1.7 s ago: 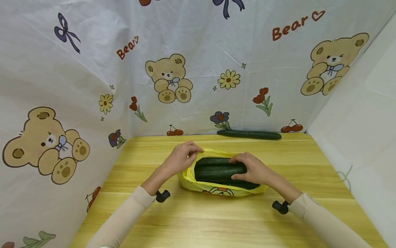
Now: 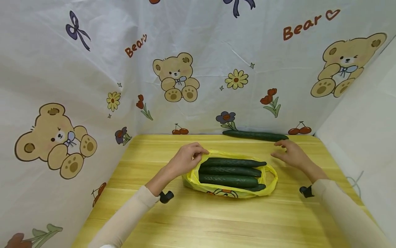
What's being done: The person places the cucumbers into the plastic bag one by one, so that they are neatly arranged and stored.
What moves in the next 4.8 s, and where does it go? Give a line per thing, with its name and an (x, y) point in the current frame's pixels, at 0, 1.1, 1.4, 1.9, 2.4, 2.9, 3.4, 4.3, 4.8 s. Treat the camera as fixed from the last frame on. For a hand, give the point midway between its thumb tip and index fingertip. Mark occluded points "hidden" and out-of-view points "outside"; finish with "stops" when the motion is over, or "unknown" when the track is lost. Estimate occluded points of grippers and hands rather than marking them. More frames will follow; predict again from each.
long dark green cucumber: (256, 136) (255, 137) (256, 138) (256, 142) (257, 142) (265, 141) (273, 142) (287, 146) (299, 151)
right hand: (276, 148) (281, 139) (280, 140) (280, 144) (280, 144) (290, 142) (298, 144) (314, 147) (327, 153)

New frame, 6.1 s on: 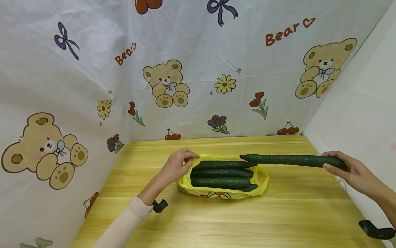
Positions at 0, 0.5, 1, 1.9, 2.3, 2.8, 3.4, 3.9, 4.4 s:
long dark green cucumber: (293, 160) (280, 165) (263, 167) (232, 167) (228, 168) (222, 168) (219, 168) (221, 171) (221, 172)
right hand: (327, 162) (314, 165) (295, 165) (260, 164) (252, 164) (243, 164) (239, 162) (240, 170) (249, 162)

